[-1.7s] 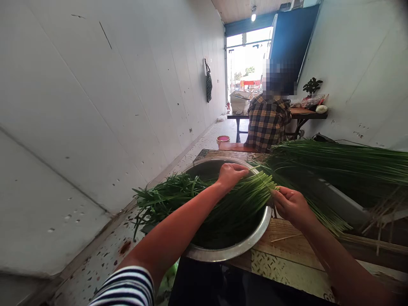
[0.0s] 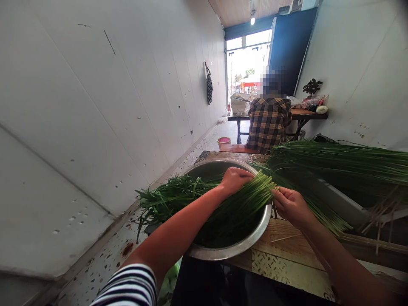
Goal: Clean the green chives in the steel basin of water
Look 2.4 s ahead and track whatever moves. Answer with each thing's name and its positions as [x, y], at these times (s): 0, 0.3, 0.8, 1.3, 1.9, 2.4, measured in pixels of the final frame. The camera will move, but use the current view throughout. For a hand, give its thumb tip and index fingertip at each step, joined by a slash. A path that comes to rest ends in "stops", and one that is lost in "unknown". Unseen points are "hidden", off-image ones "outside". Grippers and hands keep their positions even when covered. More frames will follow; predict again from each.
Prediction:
skewered bunch of green chives: [242, 202] [242, 202] [241, 200] [242, 199] [255, 187] [272, 112]
left hand: [252, 178]/[255, 177] [253, 175]/[254, 174] [257, 174]/[257, 174] [253, 171]/[252, 172] [237, 193]/[237, 187] [210, 204]/[213, 199]
right hand: [270, 189]/[275, 199] [270, 190]/[274, 200] [267, 194]/[271, 202] [270, 193]/[265, 197] [295, 174]/[286, 172] [358, 56]/[333, 77]

